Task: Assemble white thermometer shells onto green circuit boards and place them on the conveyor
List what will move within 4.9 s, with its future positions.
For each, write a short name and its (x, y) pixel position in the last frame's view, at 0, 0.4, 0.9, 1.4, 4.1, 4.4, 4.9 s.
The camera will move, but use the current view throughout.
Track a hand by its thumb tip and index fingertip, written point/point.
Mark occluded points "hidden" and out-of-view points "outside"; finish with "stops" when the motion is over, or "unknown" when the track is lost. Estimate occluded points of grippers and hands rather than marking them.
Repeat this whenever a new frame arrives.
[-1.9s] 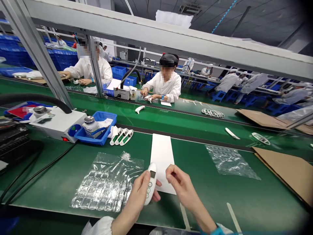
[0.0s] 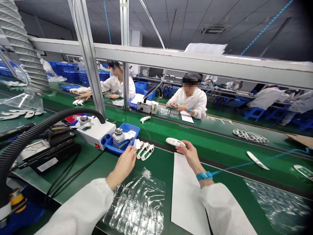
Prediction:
white assembled thermometer: (175, 142) (136, 120) stops
white wiping cloth: (130, 136) (136, 137) (128, 132) (123, 134) stops
thermometer body with green circuit board: (304, 172) (304, 172) (304, 172) (304, 172) (219, 160) outside outside
white thermometer front shell: (257, 161) (257, 161) (257, 161) (257, 161) (220, 180) hidden outside
left hand: (136, 153)/(140, 151) (137, 129)/(136, 130) (120, 113)/(120, 115) (113, 134)/(116, 131) (152, 191)/(156, 170) (159, 220)/(157, 227) outside/(139, 233)
right hand: (179, 143)/(180, 142) (182, 146)/(182, 143) (192, 154)/(190, 152) (183, 161)/(180, 159) (199, 182)/(194, 187) (182, 226)/outside (146, 223)/(142, 212)

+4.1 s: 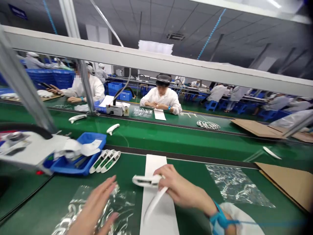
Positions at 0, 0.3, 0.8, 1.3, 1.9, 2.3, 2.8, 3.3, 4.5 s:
thermometer body with green circuit board: (146, 181) outside outside outside outside outside outside outside hidden
white thermometer front shell: (155, 202) outside hidden hidden hidden hidden hidden hidden hidden
left hand: (111, 218)/(115, 189) outside outside outside outside outside outside outside unknown
right hand: (163, 186)/(158, 194) outside outside (84, 234)/outside (84, 221)/(83, 227) (77, 229)/outside outside outside outside

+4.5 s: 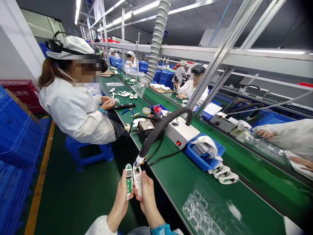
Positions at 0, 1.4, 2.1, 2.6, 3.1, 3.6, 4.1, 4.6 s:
thermometer body with green circuit board: (129, 181) (157, 213) outside outside outside outside outside outside
white thermometer front shell: (138, 180) (179, 228) outside outside outside outside outside outside
left hand: (126, 169)/(133, 181) (151, 195)/(153, 194) (192, 225)/(182, 210) outside outside outside outside outside
right hand: (142, 168)/(134, 178) (178, 218)/(159, 215) outside/(180, 219) outside outside outside outside outside

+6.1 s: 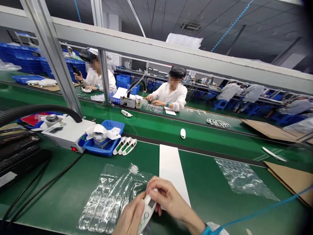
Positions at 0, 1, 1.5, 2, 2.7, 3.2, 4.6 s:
thermometer body with green circuit board: (147, 211) (153, 123) stops
white thermometer front shell: (148, 211) (152, 122) stops
thermometer body with green circuit board: (130, 147) (135, 145) (133, 170) (127, 184) (122, 187) (101, 191) outside
white thermometer front shell: (183, 133) (170, 131) (153, 195) outside outside hidden outside
left hand: (139, 199)/(140, 188) (136, 150)/(136, 148) (140, 170)/(139, 175) (133, 188)/(131, 193) (126, 196)/(127, 199) (108, 192)/(105, 200) outside
right hand: (151, 187)/(149, 190) (173, 131)/(175, 131) (146, 166)/(147, 166) (134, 194)/(137, 199) (130, 191)/(130, 193) (141, 167)/(140, 169) (107, 190)/(107, 194)

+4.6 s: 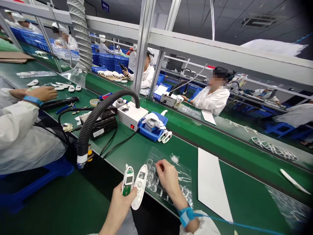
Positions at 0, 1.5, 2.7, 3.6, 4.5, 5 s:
thermometer body with green circuit board: (128, 181) (127, 186) (66, 190) (97, 201) (141, 196) (179, 215)
white thermometer front shell: (140, 187) (139, 188) (81, 182) (121, 205) (145, 197) (184, 218)
left hand: (138, 185)/(135, 188) (141, 190)/(136, 193) (63, 178)/(77, 186) (96, 188)/(105, 185) (148, 193)/(145, 185) unknown
right hand: (158, 164)/(157, 167) (138, 181)/(141, 181) (84, 168)/(78, 181) (127, 192)/(116, 197) (145, 203)/(140, 191) (190, 211)/(173, 197)

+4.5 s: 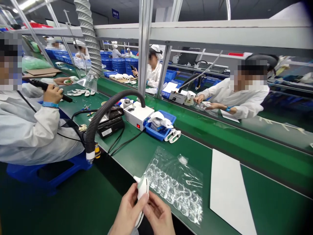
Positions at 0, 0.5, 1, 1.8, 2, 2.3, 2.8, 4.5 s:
thermometer body with green circuit board: (141, 196) (181, 222) (210, 213) (223, 196) (231, 206) (225, 213) (222, 215) (217, 193)
white thermometer front shell: (145, 197) (186, 226) (214, 217) (226, 199) (232, 207) (226, 214) (223, 216) (218, 194)
right hand: (143, 203)/(142, 190) (194, 220)/(176, 201) (242, 214)/(233, 207) (270, 211)/(270, 219) (273, 222)/outside (240, 207)/(241, 216) (234, 203)/(235, 211) (224, 174)/(219, 179)

